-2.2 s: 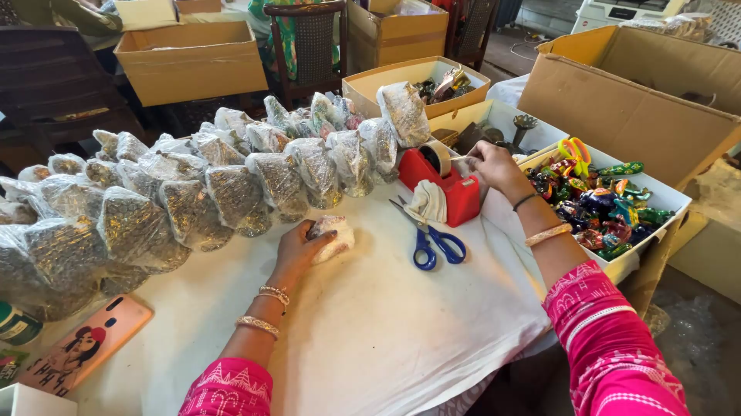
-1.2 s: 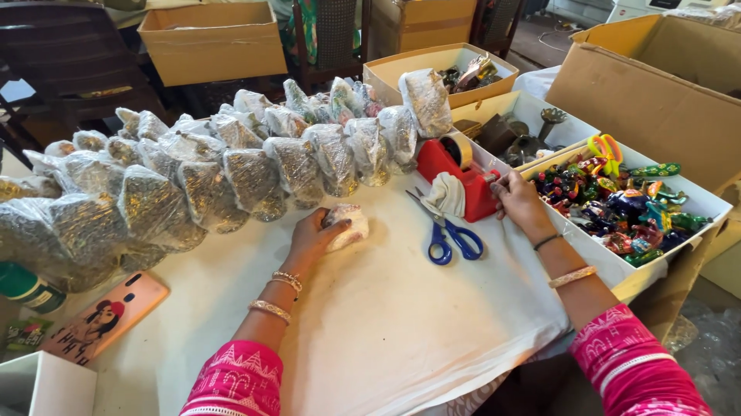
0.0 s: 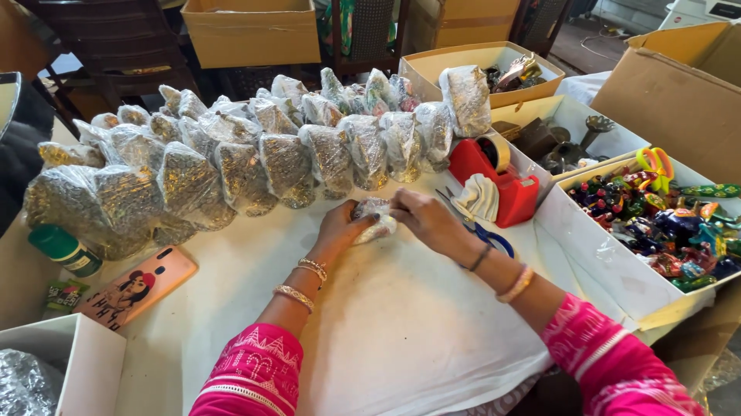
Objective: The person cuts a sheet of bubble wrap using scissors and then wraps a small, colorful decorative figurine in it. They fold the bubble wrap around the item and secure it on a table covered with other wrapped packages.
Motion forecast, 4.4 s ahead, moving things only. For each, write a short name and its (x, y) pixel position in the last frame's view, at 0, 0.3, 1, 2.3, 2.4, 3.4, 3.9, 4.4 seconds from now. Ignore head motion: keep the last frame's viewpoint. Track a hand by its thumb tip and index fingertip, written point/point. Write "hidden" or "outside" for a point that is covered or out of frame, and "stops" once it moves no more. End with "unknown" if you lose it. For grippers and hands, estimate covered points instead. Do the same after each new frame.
small bubble-wrapped reddish figurine: (375, 220) (370, 223) (371, 221) (373, 220) (374, 221) (374, 177) (368, 189) (372, 190)
left hand: (376, 219)/(363, 213) (377, 220)/(362, 216) (374, 215)/(360, 218) (372, 211)/(362, 215) (374, 212)/(362, 215) (356, 194)/(357, 185) (368, 211)/(363, 203) (368, 212)/(369, 193)
right hand: (390, 212)/(398, 206) (375, 208)/(379, 204) (379, 215)/(380, 194) (382, 223)/(373, 201) (381, 225)/(374, 200) (393, 193)/(381, 186) (382, 207)/(372, 198) (379, 216)/(374, 200)

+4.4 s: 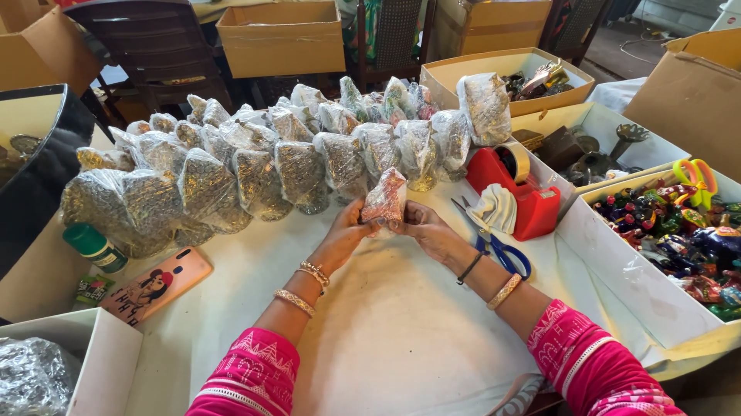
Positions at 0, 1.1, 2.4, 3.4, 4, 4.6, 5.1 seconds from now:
small bubble-wrapped reddish figurine: (386, 200) (357, 202) (358, 118) (366, 124) stops
left hand: (381, 221)/(383, 202) (362, 206)/(353, 178) (353, 110)/(331, 85) (350, 102)/(354, 100) (393, 231)/(388, 225) (437, 373)/(461, 330) (445, 405)/(481, 387)
right hand: (392, 226)/(387, 209) (404, 238)/(392, 223) (401, 276)/(393, 250) (402, 275)/(395, 249) (405, 276)/(394, 251) (435, 235)/(433, 227) (689, 266)/(685, 264)

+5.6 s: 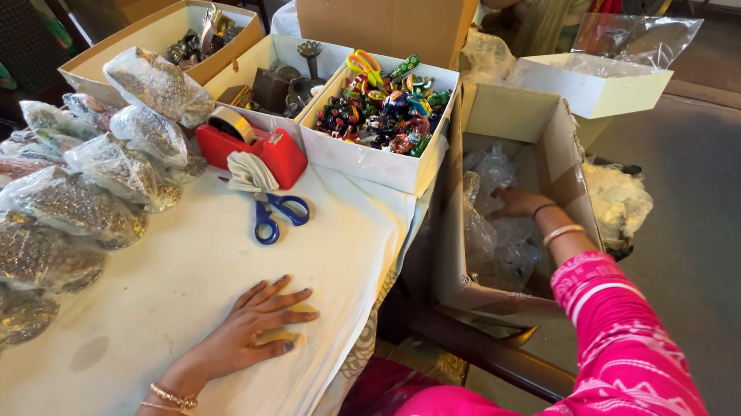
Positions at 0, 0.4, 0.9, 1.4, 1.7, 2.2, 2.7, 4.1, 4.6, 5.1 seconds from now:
clear bubble wrap sheet: hidden hidden hidden (483, 204) (480, 195) (410, 179) (161, 232) (71, 271) (59, 279) (11, 269)
left hand: (295, 348)/(315, 319) (290, 346)/(316, 314) (290, 345)/(315, 316) (290, 341)/(315, 311) (289, 336)/(314, 306) (323, 300)/(312, 232) (130, 248)/(119, 220) outside outside outside
right hand: (490, 217)/(492, 202) (535, 139)/(535, 138) (481, 213)/(478, 186) (493, 163)/(484, 167) (475, 175)/(474, 172) (422, 153)/(413, 141) (202, 219)/(188, 183) (126, 171)/(119, 153) (123, 159)/(116, 151) (134, 167)/(124, 164)

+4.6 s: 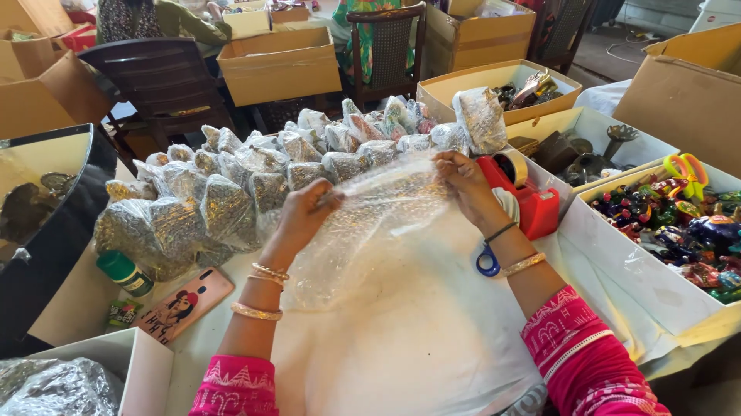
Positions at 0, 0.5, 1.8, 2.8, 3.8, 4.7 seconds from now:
blue-handled scissors: (487, 258) (487, 258) (487, 258) (487, 258) (489, 247) (539, 299)
clear bubble wrap sheet: (361, 220) (349, 200) (378, 252) (344, 196) (389, 297) (371, 290)
left hand: (344, 201)/(336, 200) (290, 170)/(290, 175) (375, 229)/(376, 221) (309, 174)/(315, 162) (378, 257)/(364, 224) (439, 377)/(448, 319)
right hand: (440, 167)/(436, 159) (437, 174)/(432, 169) (448, 162)/(428, 176) (397, 245)/(383, 241) (488, 258)/(490, 244) (551, 309)/(533, 297)

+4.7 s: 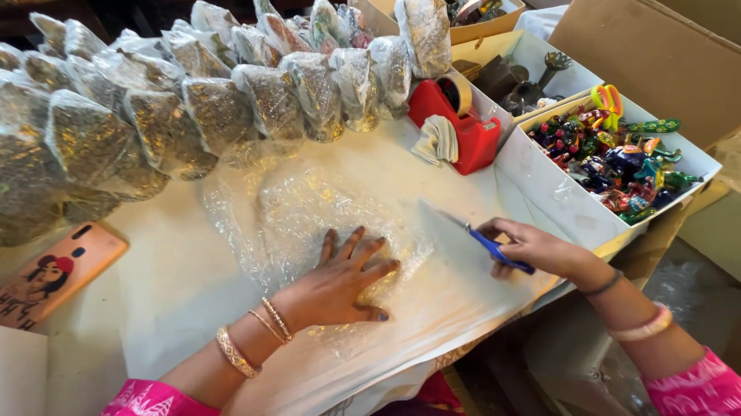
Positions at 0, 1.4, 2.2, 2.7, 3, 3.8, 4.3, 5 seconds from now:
blue-handled scissors: (482, 240) (491, 302) (486, 299) (479, 294) (480, 295) (477, 287) (474, 280) (466, 278)
left hand: (386, 322)/(396, 264) (401, 315)/(413, 270) (402, 317)/(415, 272) (403, 316)/(416, 271) (403, 317)/(416, 271) (405, 315)/(419, 271) stops
right hand: (494, 250)/(477, 238) (503, 321)/(493, 318) (503, 306)/(492, 318) (487, 304)/(493, 314) (496, 307)/(495, 321) (490, 299)/(488, 308) (491, 290)/(490, 306) (477, 291)/(484, 300)

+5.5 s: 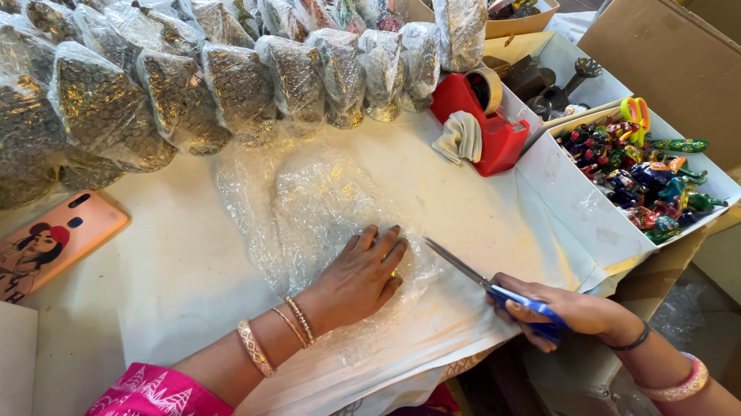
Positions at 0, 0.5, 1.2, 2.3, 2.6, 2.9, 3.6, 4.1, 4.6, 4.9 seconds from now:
blue-handled scissors: (496, 290) (489, 286) (479, 279) (475, 275) (473, 273) (468, 269) (470, 266) (512, 298) (481, 276) (461, 262)
left hand: (397, 282)/(402, 241) (402, 288)/(412, 248) (403, 288)/(413, 248) (404, 290)/(414, 248) (404, 288)/(414, 247) (405, 288)/(415, 248) (401, 277)/(397, 239) (398, 285)/(402, 244) (397, 283)/(416, 254) (397, 284)/(416, 255)
right hand: (507, 307)/(503, 316) (496, 299)/(501, 311) (486, 296)/(487, 301) (476, 288)/(478, 297) (477, 286)/(477, 297) (475, 279)/(479, 294) (476, 286)/(468, 281) (532, 321)/(504, 310) (490, 292)/(475, 294) (466, 276)/(467, 283)

